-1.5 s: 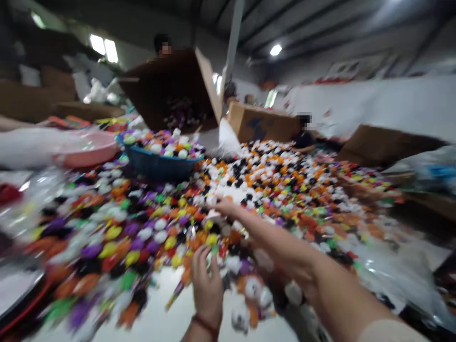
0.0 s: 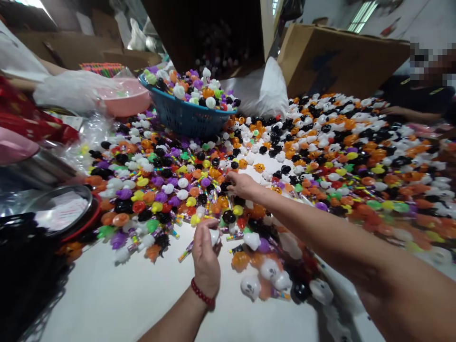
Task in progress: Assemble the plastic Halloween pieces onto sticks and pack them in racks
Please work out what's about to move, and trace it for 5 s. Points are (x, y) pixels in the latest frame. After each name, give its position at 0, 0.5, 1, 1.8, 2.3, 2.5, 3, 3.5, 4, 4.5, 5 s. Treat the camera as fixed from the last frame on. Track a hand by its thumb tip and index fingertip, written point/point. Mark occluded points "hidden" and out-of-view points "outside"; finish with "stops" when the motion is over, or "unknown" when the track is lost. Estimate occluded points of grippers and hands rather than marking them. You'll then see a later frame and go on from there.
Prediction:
white ghost head: hidden (217, 231) (220, 242) (228, 246) (229, 247) (229, 244) (251, 242) hidden hidden hidden hidden
stick with red base: hidden (238, 240) (231, 256) (238, 261) (241, 258) (241, 254) (263, 242) hidden hidden hidden hidden
black plastic head: hidden hidden hidden hidden hidden hidden hidden hidden (200, 206) (209, 233) (222, 255)
stick with white base: hidden hidden hidden hidden hidden hidden hidden hidden hidden (241, 251) (238, 261)
right hand: (228, 188)/(226, 181) (245, 256)/(243, 242) (238, 266)/(234, 257) (245, 262)/(240, 263) (248, 263)/(240, 251) (244, 263)/(240, 253) (267, 248)/(260, 237) (231, 221)/(225, 212) (231, 233)/(225, 235) (244, 259)/(244, 251) (244, 272)/(243, 267)

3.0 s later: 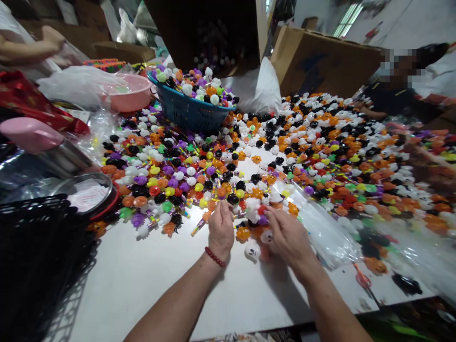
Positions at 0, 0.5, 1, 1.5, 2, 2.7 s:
black plastic head: hidden hidden (211, 186) (219, 207) (232, 221) (246, 218)
stick with white base: hidden hidden hidden (247, 216) (245, 222) (258, 221)
right hand: (266, 214)/(260, 209) (235, 200)/(230, 194) (235, 211)/(230, 213) (250, 220)/(249, 216) (250, 229)/(248, 227) (262, 224)/(259, 223)

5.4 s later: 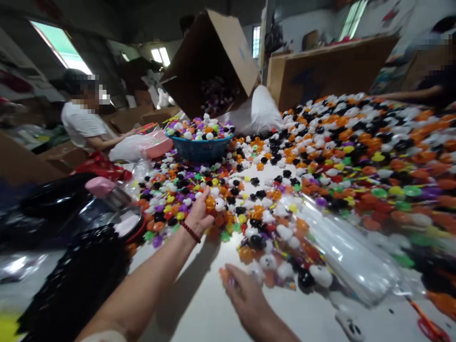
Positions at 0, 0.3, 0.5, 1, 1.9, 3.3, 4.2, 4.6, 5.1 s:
stick with orange base: (227, 276) (229, 277) (231, 273) (222, 307) (224, 304) hidden hidden hidden hidden
white ghost head: (220, 204) (206, 229) (195, 231) (209, 292) (219, 298) hidden hidden hidden hidden
orange pumpkin head: hidden hidden (214, 250) (214, 250) (214, 250) (203, 310) (211, 296) hidden hidden
yellow stick with green base: hidden hidden hidden hidden hidden (218, 297) (218, 293) (260, 234) hidden
white ghost head: hidden hidden hidden (190, 251) (190, 251) (190, 251) (190, 251) (183, 253) (174, 257)
left hand: (212, 184)/(218, 191) (213, 234)/(206, 220) (205, 231)/(199, 222) (203, 276)/(209, 283) (212, 285)/(216, 298) (202, 289)/(209, 302) (206, 275)/(207, 293) (195, 247)/(194, 237) (179, 246)/(182, 244)
right hand: (229, 281)/(226, 265) (229, 280)/(229, 262) (230, 279)/(230, 262) (225, 321)/(222, 303) (228, 309)/(225, 312) (216, 300)/(224, 293) (212, 300)/(222, 292) (254, 236)/(257, 224) (211, 238)/(210, 237)

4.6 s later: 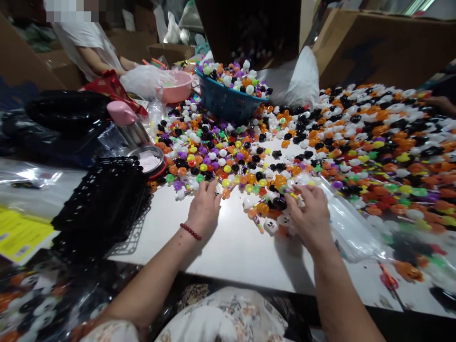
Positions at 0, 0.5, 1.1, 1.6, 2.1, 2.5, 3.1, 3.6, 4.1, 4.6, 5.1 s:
white ghost head: (217, 195) (210, 195) (211, 214) (219, 219) (226, 224) (234, 232) hidden hidden hidden hidden hidden
stick with orange base: hidden (226, 191) (229, 216) (235, 219) (238, 228) (241, 236) (260, 207) hidden hidden hidden hidden
black round-headed Halloween toy: hidden hidden hidden hidden hidden hidden hidden hidden (226, 221) (249, 215) (253, 223)
stick with orange base: hidden hidden hidden hidden hidden hidden hidden (203, 215) (222, 209) (242, 203) (241, 203)
left hand: (220, 195)/(219, 186) (211, 188)/(212, 188) (210, 200)/(216, 211) (212, 205)/(224, 219) (226, 209)/(228, 223) (236, 216)/(233, 232) (206, 199)/(203, 191) (204, 206)/(196, 197) (226, 211)/(230, 207) (251, 162)/(250, 167) (256, 152)/(253, 151)
right hand: (287, 194)/(289, 186) (232, 192)/(230, 191) (237, 221)/(230, 216) (239, 225)/(232, 221) (244, 231)/(235, 228) (242, 237)/(238, 244) (263, 206)/(263, 195) (218, 186)/(212, 176) (234, 226)/(219, 205) (238, 211)/(237, 212) (242, 215)/(241, 196)

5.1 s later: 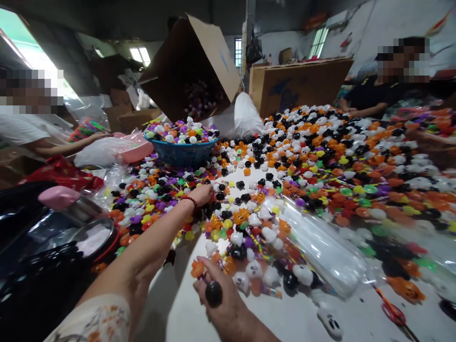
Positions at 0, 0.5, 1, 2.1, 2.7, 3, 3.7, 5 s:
black round-headed Halloween toy: (214, 294) (234, 287) (237, 317) (234, 320) (239, 286) (263, 249) (232, 302) hidden
stick with orange base: (197, 269) (205, 266) (210, 296) (215, 303) (223, 278) hidden hidden hidden
orange pumpkin head: hidden (189, 231) (198, 285) (210, 289) (215, 274) hidden hidden hidden
left hand: (217, 193)/(213, 193) (189, 215)/(196, 223) (195, 266)/(202, 269) (204, 282)/(207, 301) (204, 258)/(212, 271) (212, 202)/(213, 204) (213, 191)/(219, 187) (199, 282)/(205, 289)
right hand: (197, 287)/(198, 258) (213, 273)/(208, 262) (218, 308)/(220, 298) (214, 318)/(221, 313) (225, 277)/(226, 277) (263, 244)/(261, 220) (238, 294)/(224, 264) (217, 310)/(207, 292)

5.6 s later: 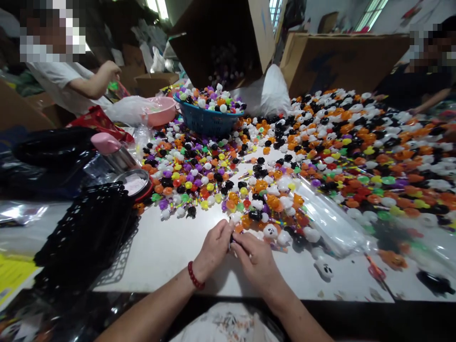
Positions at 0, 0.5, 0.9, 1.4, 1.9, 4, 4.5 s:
black plastic head: hidden hidden (225, 184) (198, 203) (200, 202) hidden hidden
left hand: (233, 222)/(230, 237) (228, 187)/(233, 186) (227, 186)/(230, 181) (195, 191)/(205, 194) (195, 193)/(205, 199) (205, 202)/(209, 197) unknown
right hand: (235, 242)/(227, 241) (274, 209)/(273, 196) (255, 203)/(247, 195) (225, 175)/(225, 175) (217, 201)/(213, 199) (222, 181)/(222, 181) unknown

